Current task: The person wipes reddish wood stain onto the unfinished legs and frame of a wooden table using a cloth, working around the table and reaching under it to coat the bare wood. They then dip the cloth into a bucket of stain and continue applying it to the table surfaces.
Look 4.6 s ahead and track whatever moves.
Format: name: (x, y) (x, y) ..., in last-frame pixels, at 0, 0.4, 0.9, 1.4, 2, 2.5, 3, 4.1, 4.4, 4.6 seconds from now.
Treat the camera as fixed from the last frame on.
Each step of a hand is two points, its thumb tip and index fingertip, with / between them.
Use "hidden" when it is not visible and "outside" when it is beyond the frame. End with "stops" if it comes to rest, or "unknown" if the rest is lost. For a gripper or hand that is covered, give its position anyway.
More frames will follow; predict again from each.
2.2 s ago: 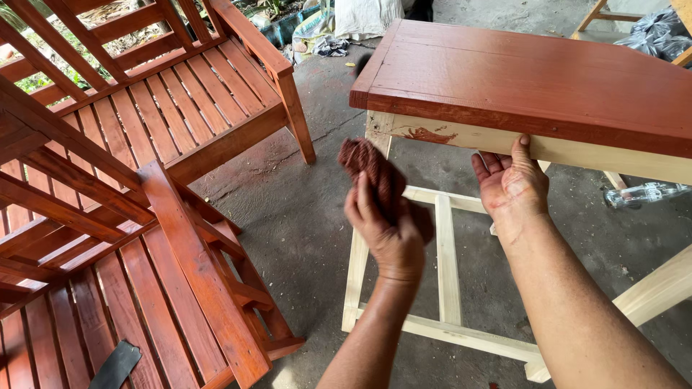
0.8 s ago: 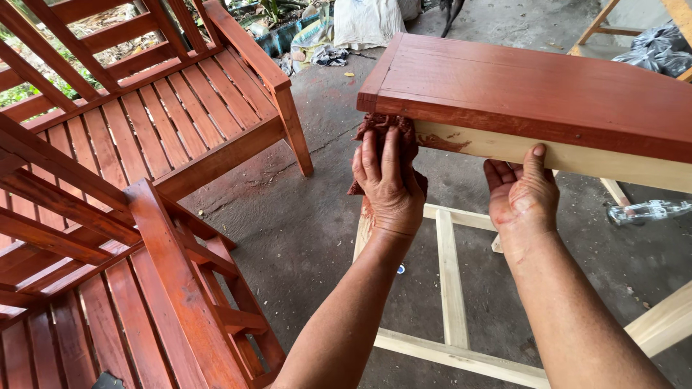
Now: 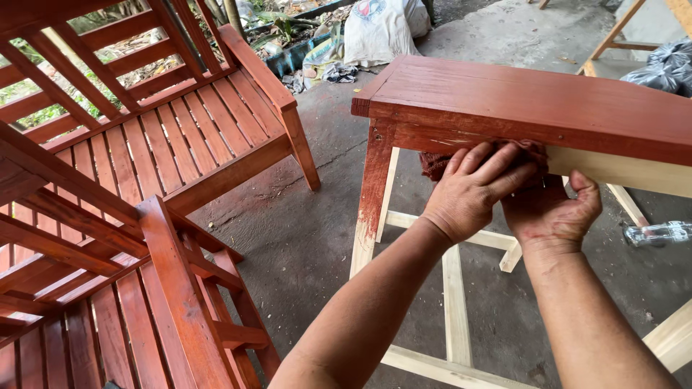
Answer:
red-stained cloth: (487, 160) (413, 145) (490, 154) (500, 167) (324, 148) (362, 118) (557, 165) outside outside outside
partly stained wooden table: (530, 135) (533, 142) (547, 145) (540, 155) (549, 161) (551, 159) (542, 153) (499, 164) (510, 166) (501, 176)
left hand: (489, 192)/(531, 164) (386, 173)/(423, 142) (473, 177)/(517, 153) (493, 200)/(540, 177) (317, 168)/(332, 132) (367, 148)/(378, 122) (547, 201)/(596, 182) outside outside outside
right hand: (576, 173)/(551, 134) (568, 167)/(552, 143) (603, 183)/(567, 150) (635, 170)/(574, 145) (647, 189)/(569, 161) (638, 190)/(559, 161) (584, 186)/(567, 156) (689, 206)/(655, 184) outside/(689, 187) outside

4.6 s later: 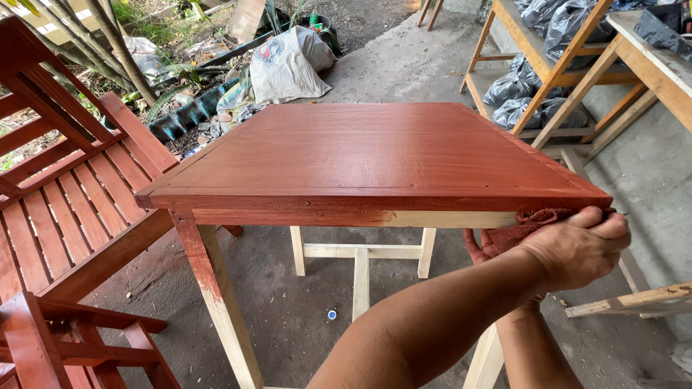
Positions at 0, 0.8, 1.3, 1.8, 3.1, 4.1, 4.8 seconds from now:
red-stained cloth: (535, 224) (370, 216) (460, 214) (517, 219) (333, 211) (316, 209) (541, 222)
partly stained wooden table: (373, 205) (390, 190) (388, 191) (377, 192) (417, 184) (417, 186) (377, 190)
left hand: (599, 260)/(604, 252) (346, 233)/(381, 211) (468, 240)/(489, 206) (506, 240)/(529, 210) (305, 231)/(336, 198) (293, 237)/(301, 197) (538, 245)/(543, 208)
right hand: (554, 229)/(519, 198) (575, 239)/(527, 197) (575, 233)/(526, 193) (567, 235)/(542, 204) (600, 228)/(547, 194) (598, 228)/(548, 194) (517, 214)/(545, 199)

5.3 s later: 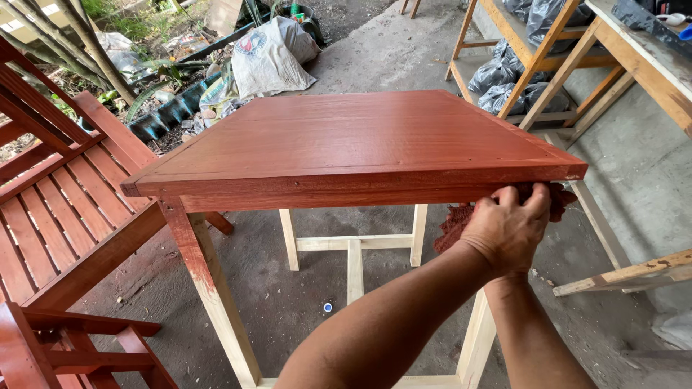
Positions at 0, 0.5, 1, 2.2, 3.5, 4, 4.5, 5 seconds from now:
red-stained cloth: (514, 205) (495, 219) (526, 204) (494, 202) (340, 196) (248, 210) (234, 187) (252, 185)
partly stained wooden table: (357, 186) (357, 194) (356, 191) (366, 182) (408, 165) (400, 152) (395, 150) (381, 145)
left hand: (530, 234)/(542, 204) (556, 227)/(561, 202) (535, 225)/(553, 196) (480, 221)/(494, 195) (324, 218)/(354, 186) (223, 215)/(225, 180) (273, 189)/(213, 171) (266, 188)/(224, 167)
right hand: (513, 200)/(505, 190) (512, 210)/(492, 203) (531, 212)/(487, 196) (546, 224)/(507, 181) (515, 193)/(479, 166) (464, 188)/(422, 157) (447, 180)/(404, 159) (447, 164)/(406, 152)

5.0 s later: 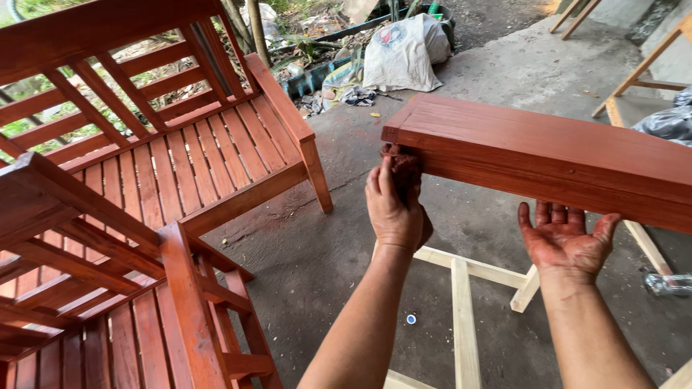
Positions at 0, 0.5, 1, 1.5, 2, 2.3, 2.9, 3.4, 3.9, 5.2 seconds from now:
red-stained cloth: (404, 178) (384, 245) (373, 184) (394, 221) (399, 169) (376, 253) (399, 161) (401, 158) (388, 219) (404, 213)
partly stained wooden table: (541, 173) (538, 165) (541, 169) (540, 166) (544, 167) (542, 166) (543, 168) (537, 161) (533, 153) (460, 296)
left hand: (413, 185)/(386, 155) (391, 244)/(364, 220) (398, 186)/(367, 169) (408, 238)/(389, 211) (407, 179)/(392, 155) (381, 266)/(367, 243) (410, 171)/(395, 147) (410, 173)/(397, 149) (397, 230)/(381, 210) (415, 232)/(399, 208)
right hand: (626, 216)/(571, 188) (631, 208)/(574, 182) (629, 212)/(573, 185) (625, 207)/(569, 183) (619, 205)/(566, 181) (619, 201)/(566, 179) (621, 204)/(567, 180) (631, 200)/(571, 176) (635, 194)/(579, 174) (510, 244)/(488, 235)

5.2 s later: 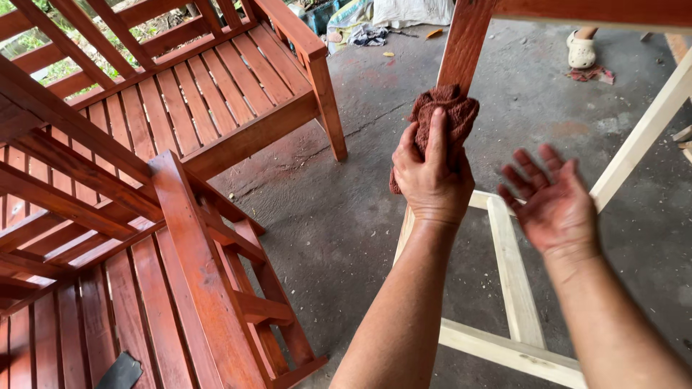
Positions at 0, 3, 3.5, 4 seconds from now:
red-stained cloth: (443, 121) hidden hidden (435, 135)
partly stained wooden table: (519, 216) (517, 269) (516, 253) (520, 254)
right hand: (576, 156)/(546, 150) (434, 278)/(443, 267) (437, 265)/(449, 254) (438, 257)/(450, 247)

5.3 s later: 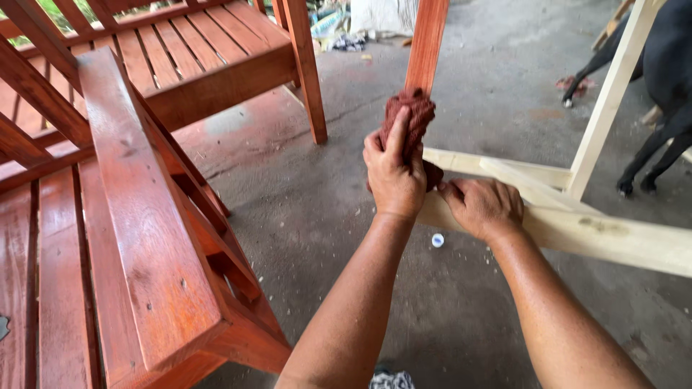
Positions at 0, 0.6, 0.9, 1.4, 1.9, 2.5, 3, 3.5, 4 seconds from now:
red-stained cloth: (409, 128) (409, 127) (407, 144) (406, 175) (399, 211) (426, 71) (412, 113) (406, 177) (396, 224)
partly stained wooden table: (535, 188) (529, 183) (531, 184) (531, 182) (542, 190) (546, 183) (551, 189) (553, 185) (550, 176)
left hand: (418, 146)/(404, 109) (417, 143)/(405, 110) (413, 167)/(407, 131) (410, 194)/(407, 163) (402, 235)/(406, 209) (437, 93)/(423, 51) (416, 138)/(404, 100) (408, 200)/(398, 164) (400, 241)/(395, 208)
right hand: (439, 186)/(450, 193) (446, 178)/(453, 181) (446, 177)/(454, 183) (446, 173)/(456, 179) (440, 186)/(457, 181) (453, 182)/(468, 178) (453, 173)/(471, 166) (454, 166)/(476, 161) (456, 160)/(476, 152)

